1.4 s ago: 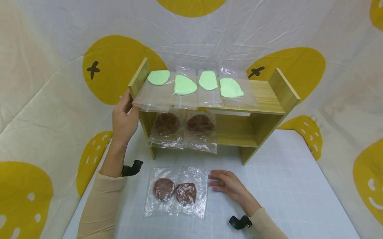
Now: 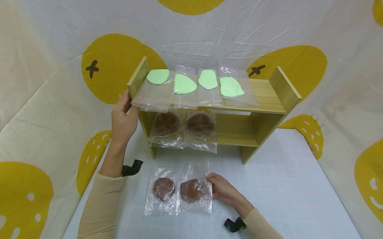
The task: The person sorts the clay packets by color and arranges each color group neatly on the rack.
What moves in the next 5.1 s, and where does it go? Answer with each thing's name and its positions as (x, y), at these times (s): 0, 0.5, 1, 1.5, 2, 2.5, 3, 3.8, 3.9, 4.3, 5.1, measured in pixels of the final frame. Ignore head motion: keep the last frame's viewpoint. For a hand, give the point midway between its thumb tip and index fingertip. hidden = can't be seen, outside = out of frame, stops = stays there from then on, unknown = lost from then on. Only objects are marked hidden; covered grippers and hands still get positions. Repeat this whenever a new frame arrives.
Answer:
brown clay packet in clear plastic: (191, 191) (191, 188) (194, 187) (205, 189) (229, 186) (238, 175) (232, 148) (225, 140) (225, 140) (227, 137) (224, 131)
right hand: (204, 181) (198, 188) (202, 187) (215, 187) (242, 184) (253, 175) (246, 149) (237, 143) (239, 144) (242, 148) (237, 140)

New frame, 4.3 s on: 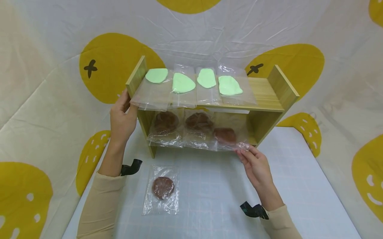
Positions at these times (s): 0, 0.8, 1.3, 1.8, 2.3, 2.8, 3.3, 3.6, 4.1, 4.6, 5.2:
right hand: (241, 147) (235, 138) (238, 139) (249, 143) (231, 156) (205, 166) (187, 175) (182, 176) (181, 176) (178, 169) (174, 171)

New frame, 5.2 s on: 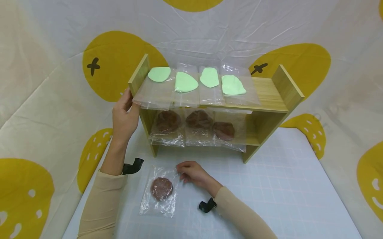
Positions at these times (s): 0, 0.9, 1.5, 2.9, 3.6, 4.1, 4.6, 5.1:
round brown clay packet in clear plastic: (162, 189) (164, 184) (165, 185) (171, 181) (179, 182) (186, 179) (191, 183) (205, 171)
right hand: (175, 171) (172, 169) (175, 174) (178, 179) (186, 183) (195, 181) (201, 183) (217, 172)

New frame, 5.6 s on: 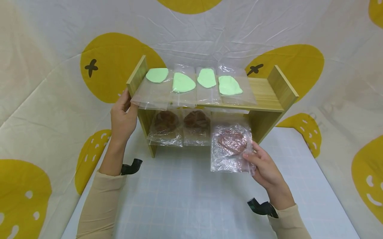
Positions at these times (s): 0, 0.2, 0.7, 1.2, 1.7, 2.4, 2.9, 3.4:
round brown clay packet in clear plastic: (232, 142) (236, 140) (242, 142) (242, 142) (243, 136) (242, 132) (241, 129) hidden
right hand: (243, 147) (247, 145) (252, 148) (254, 156) (254, 150) (254, 147) (255, 144) unknown

